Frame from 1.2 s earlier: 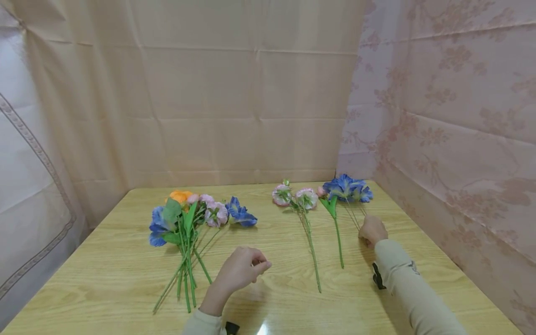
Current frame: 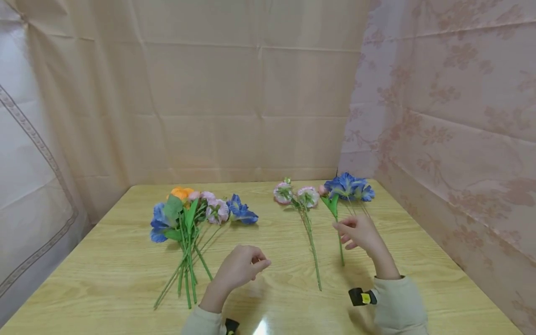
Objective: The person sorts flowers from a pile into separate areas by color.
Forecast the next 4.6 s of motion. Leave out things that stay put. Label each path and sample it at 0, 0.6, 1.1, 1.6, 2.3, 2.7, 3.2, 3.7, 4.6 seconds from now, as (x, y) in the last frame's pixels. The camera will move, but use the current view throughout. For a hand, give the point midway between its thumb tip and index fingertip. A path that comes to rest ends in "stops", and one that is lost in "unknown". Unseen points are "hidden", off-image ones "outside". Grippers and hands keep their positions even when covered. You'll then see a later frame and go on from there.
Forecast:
pink tulip: (188, 231) (188, 231) (188, 231) (188, 231) (189, 230) (188, 230) (188, 224) (190, 212) (243, 202)
left hand: (271, 264) (271, 263) (254, 251) (195, 247) (194, 259) (192, 262) (188, 262) (193, 254) (247, 245)
right hand: (335, 225) (326, 231) (324, 233) (322, 233) (322, 234) (321, 234) (320, 235) (317, 234) (266, 254)

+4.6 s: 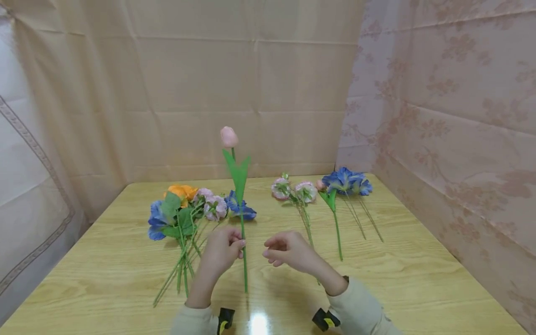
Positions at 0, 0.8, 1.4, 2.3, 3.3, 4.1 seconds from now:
pink tulip: (240, 199) (255, 200) (275, 193) (328, 199) (326, 215) (326, 215)
left hand: (245, 242) (264, 239) (268, 244) (267, 251) (263, 254) (238, 244)
right hand: (264, 250) (263, 257) (281, 243) (330, 234) (340, 243) (329, 240)

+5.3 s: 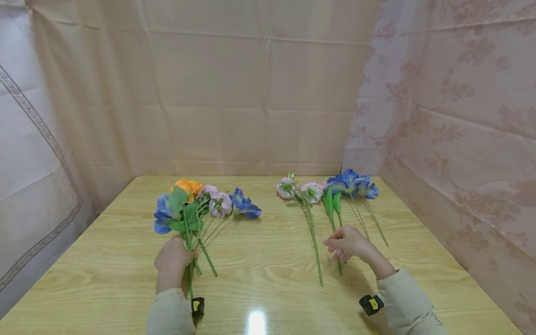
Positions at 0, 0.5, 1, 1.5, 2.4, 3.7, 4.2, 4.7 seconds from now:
pink peony spray: (210, 217) (210, 217) (209, 217) (202, 208) (211, 174) (267, 184) (277, 186) (300, 192)
left hand: (191, 252) (191, 252) (186, 255) (183, 251) (215, 230) (270, 243) (279, 244) (279, 250)
right hand: (325, 242) (325, 244) (325, 245) (324, 245) (313, 249) (274, 264) (283, 257) (305, 243)

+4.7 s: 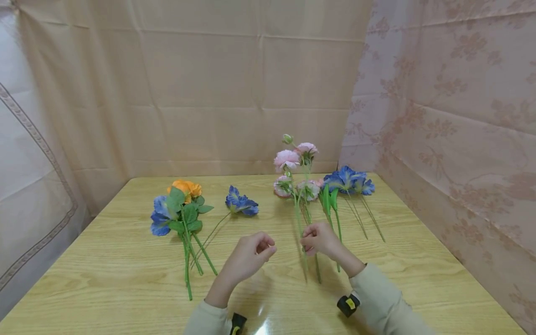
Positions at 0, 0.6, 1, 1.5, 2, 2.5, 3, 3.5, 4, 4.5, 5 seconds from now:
pink peony spray: (296, 190) (298, 199) (300, 204) stops
blue iris stem: (237, 206) (237, 206) (237, 206) (237, 206) (237, 206) (237, 206) (237, 206) (237, 206) (238, 207) (237, 207) (235, 181)
left hand: (276, 248) (277, 253) (278, 255) (278, 258) (278, 259) (277, 258) (240, 231) (210, 238) (209, 241) (208, 242) (219, 235)

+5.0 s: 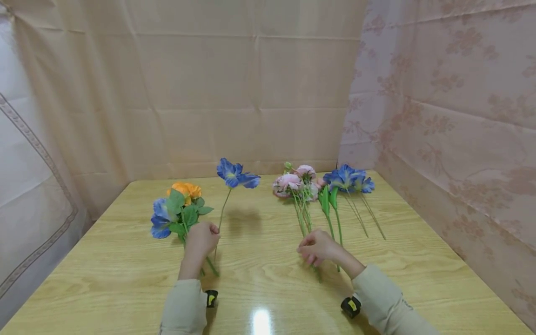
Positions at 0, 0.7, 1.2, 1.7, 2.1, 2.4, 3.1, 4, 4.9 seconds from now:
blue iris stem: (234, 181) (260, 184) (263, 184) (265, 187) (265, 188) (268, 185) (313, 166) (351, 172) (355, 182)
left hand: (219, 236) (257, 242) (267, 243) (272, 246) (274, 246) (273, 246) (271, 247) (271, 250) (272, 253)
right hand: (299, 250) (277, 256) (272, 259) (272, 260) (275, 260) (283, 256) (324, 230) (359, 226) (367, 231)

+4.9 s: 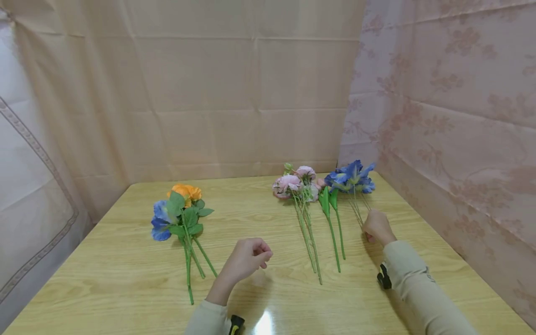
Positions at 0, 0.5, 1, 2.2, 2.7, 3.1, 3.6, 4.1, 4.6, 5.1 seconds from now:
orange rose with leaves: (183, 220) (183, 220) (183, 220) (183, 220) (183, 219) (183, 219) (185, 216) (187, 202) (213, 192) (247, 197)
left hand: (272, 254) (273, 256) (272, 256) (193, 246) (188, 248) (192, 254) (186, 253) (195, 243) (222, 237) (253, 244)
right hand: (368, 232) (365, 231) (336, 225) (324, 233) (323, 234) (323, 235) (323, 236) (320, 239) (302, 248) (276, 263)

